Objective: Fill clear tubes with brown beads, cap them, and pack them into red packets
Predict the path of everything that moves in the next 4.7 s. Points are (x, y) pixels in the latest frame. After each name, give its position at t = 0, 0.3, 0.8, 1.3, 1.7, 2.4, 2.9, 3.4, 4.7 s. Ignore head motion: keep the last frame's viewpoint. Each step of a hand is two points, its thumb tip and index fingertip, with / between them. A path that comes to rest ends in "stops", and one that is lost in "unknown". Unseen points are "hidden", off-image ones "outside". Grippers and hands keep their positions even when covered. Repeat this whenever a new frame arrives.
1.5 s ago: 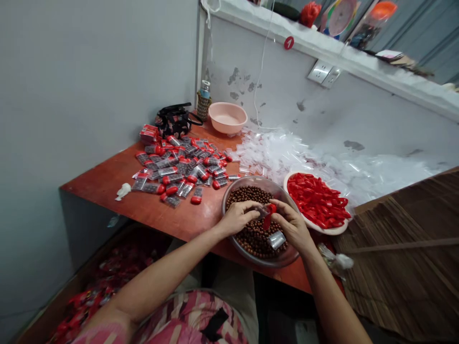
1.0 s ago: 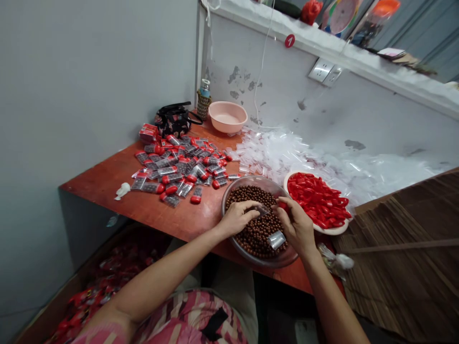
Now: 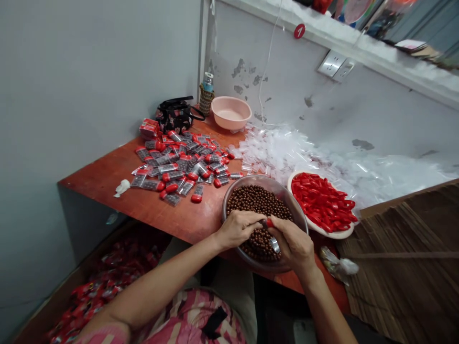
clear bead tube: (261, 223) (259, 218) (262, 211) (263, 219) (263, 217) hidden hidden hidden hidden
clear bead tube: (275, 245) (275, 245) (275, 245) (275, 245) (275, 245) (273, 234) (252, 223) (268, 216) (265, 212)
red tube cap: (270, 223) (264, 217) (267, 206) (268, 215) (269, 210) hidden hidden hidden hidden
left hand: (263, 224)/(270, 220) (260, 221)/(269, 218) (261, 212)/(265, 204) (260, 218)/(267, 212) (261, 215)/(269, 208) (248, 201)/(254, 194) (241, 202)/(253, 194) (261, 217)/(269, 211) (260, 214)/(263, 208)
right hand: (274, 231)/(269, 220) (268, 225)/(263, 214) (289, 218)/(284, 210) (270, 214)/(260, 214) (279, 208)/(263, 205) (278, 228)/(272, 227) (257, 224)/(254, 220) (272, 222)/(273, 205) (317, 218)/(317, 221)

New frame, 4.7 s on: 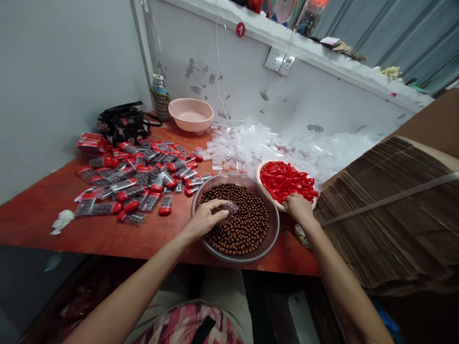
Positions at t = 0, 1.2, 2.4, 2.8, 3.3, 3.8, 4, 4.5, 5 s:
clear bead tube: (229, 208) (224, 221) (221, 204) (221, 205) (226, 213) (225, 220) (223, 219) (224, 215) (221, 209)
red tube cap: hidden (234, 217) (228, 227) (234, 225) (250, 201) (234, 212) (231, 211) (234, 206) (227, 198)
left hand: (228, 211)/(232, 205) (229, 219)/(236, 213) (221, 206)/(226, 197) (222, 207)/(227, 199) (227, 213)/(234, 206) (229, 220)/(238, 213) (228, 220)/(237, 212) (227, 213)/(233, 205) (223, 209)/(228, 199)
right hand: (286, 200)/(287, 203) (238, 221)/(234, 218) (238, 227)/(235, 225) (243, 228)/(240, 223) (247, 213)/(245, 208) (236, 222)/(237, 220) (236, 222)/(235, 218) (238, 215)/(231, 196) (224, 215)/(229, 192)

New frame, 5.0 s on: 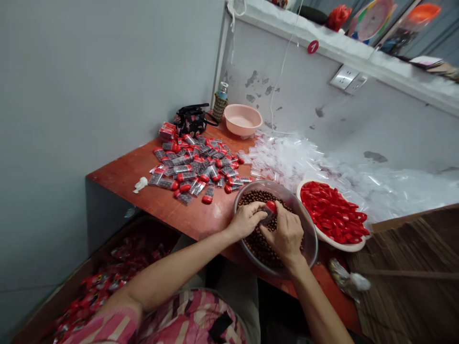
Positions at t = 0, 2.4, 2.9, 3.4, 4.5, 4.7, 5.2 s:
gray bowl of brown beads: (275, 228) (276, 172) (274, 170) stops
left hand: (265, 214)/(271, 206) (173, 174)/(177, 169) (166, 171)/(161, 166) (165, 167)/(161, 168) (141, 186)/(143, 178) (139, 184)/(139, 183) (226, 237)/(228, 223)
right hand: (264, 220)/(275, 200) (270, 187)/(270, 179) (272, 188)/(270, 186) (271, 186)/(270, 184) (241, 239)/(241, 229) (242, 238)/(241, 228) (232, 240)/(229, 222)

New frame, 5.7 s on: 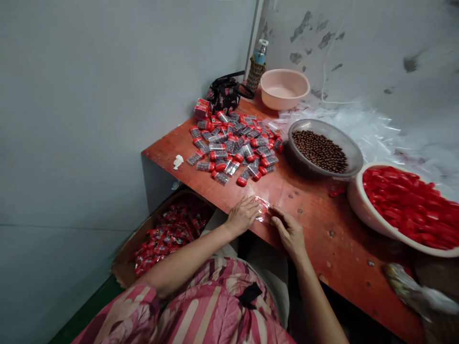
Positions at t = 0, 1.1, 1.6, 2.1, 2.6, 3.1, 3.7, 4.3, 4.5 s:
red printed packet: (263, 211) (259, 205) (266, 208) (265, 208) (247, 215) (247, 214) (231, 203) (231, 192) (237, 194)
red-capped tube of beads: hidden hidden hidden hidden hidden (244, 175) (241, 174) (245, 211) (247, 209)
right hand: (275, 218)/(274, 207) (263, 205)/(264, 193) (268, 207)/(271, 198) (266, 210)/(271, 199) (248, 212)/(250, 199) (253, 205)/(251, 199) (247, 177)/(239, 172) (250, 220)/(253, 207) (251, 219)/(255, 207)

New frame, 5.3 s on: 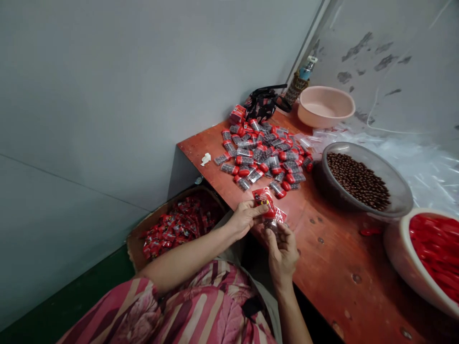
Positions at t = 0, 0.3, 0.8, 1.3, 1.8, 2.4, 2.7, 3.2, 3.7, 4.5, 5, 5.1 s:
red printed packet: (264, 204) (266, 205) (266, 207) (263, 209) (262, 210) (266, 215) (265, 216) (234, 212) hidden hidden hidden hidden
red printed packet: (280, 216) (280, 216) (280, 216) (280, 216) (280, 216) (280, 216) (280, 216) (280, 216) (256, 210) (264, 211) (253, 213) (252, 212)
red-capped tube of beads: (278, 190) (278, 190) (278, 190) (278, 190) (278, 190) (278, 190) (278, 190) (278, 190) (278, 190) (278, 190) (279, 200) (280, 203)
left hand: (268, 206)/(268, 207) (273, 212)/(272, 215) (274, 215)/(273, 218) (272, 215)/(271, 219) (268, 217)/(271, 221) (266, 219)/(266, 226) (267, 221)/(266, 227) (231, 220)/(235, 221) (250, 223)/(253, 209) (260, 217)/(263, 205) (255, 212)/(254, 217) (253, 211)/(252, 216)
right hand: (269, 232)/(277, 223) (271, 231)/(275, 224) (271, 232)/(276, 226) (269, 234)/(274, 228) (267, 236)/(273, 230) (267, 235)/(273, 232) (268, 235)/(272, 230) (257, 233)/(261, 224) (258, 223)/(263, 207) (268, 212)/(272, 202) (279, 194)/(269, 185) (281, 192)/(268, 185)

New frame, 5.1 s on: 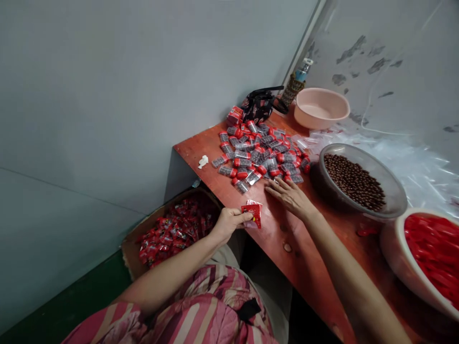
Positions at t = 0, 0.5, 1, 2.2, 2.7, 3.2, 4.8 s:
red printed packet: (251, 216) (248, 206) (260, 214) (271, 214) (264, 218) (227, 213) hidden
red printed packet: (252, 203) (252, 203) (252, 203) (252, 203) (252, 203) (252, 203) (263, 217)
red-capped tube of beads: (279, 206) (281, 219) (264, 229) hidden hidden hidden hidden
left hand: (252, 214)/(250, 219) (247, 202)/(248, 206) (260, 208)/(261, 212) (275, 225)/(272, 227) (267, 224)/(267, 227) (229, 222)/(230, 223) (258, 218)/(264, 211)
right hand: (279, 194)/(267, 187) (280, 220)/(279, 219) (265, 235)/(263, 232) (269, 233)/(269, 231) (265, 239)/(271, 229) (252, 234)/(256, 229) (266, 215)/(270, 206)

